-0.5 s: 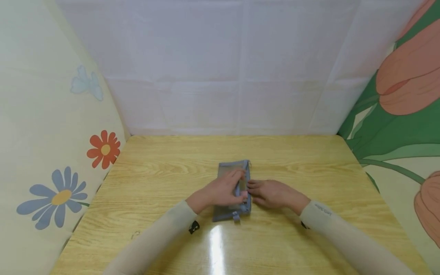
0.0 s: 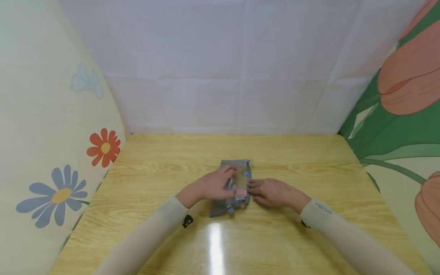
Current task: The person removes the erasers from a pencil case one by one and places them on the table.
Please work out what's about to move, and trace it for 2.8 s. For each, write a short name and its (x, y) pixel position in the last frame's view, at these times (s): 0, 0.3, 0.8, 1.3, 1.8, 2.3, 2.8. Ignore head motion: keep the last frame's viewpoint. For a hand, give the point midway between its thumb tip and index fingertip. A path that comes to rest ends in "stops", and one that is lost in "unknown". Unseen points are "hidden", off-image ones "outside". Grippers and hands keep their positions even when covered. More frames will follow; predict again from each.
left hand: (229, 184) (224, 183) (221, 182) (222, 182) (219, 185) (217, 186) (216, 188)

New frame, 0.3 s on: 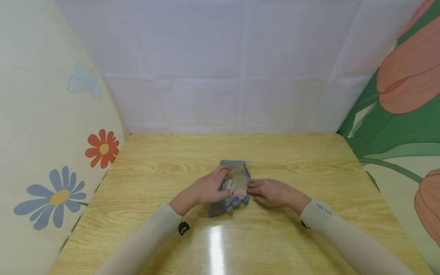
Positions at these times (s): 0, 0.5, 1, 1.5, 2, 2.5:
left hand: (223, 183) (220, 182) (221, 183) (218, 186) (217, 186) (215, 189)

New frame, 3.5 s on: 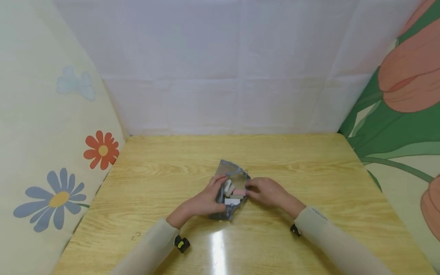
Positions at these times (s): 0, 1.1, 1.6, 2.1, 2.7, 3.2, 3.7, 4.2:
pink eraser: (239, 192) (240, 193) (243, 189) (248, 187) (256, 185) (264, 184) (273, 180) (279, 178)
right hand: (238, 191) (238, 194) (241, 190) (246, 189) (254, 187) (262, 185) (271, 181) (277, 178)

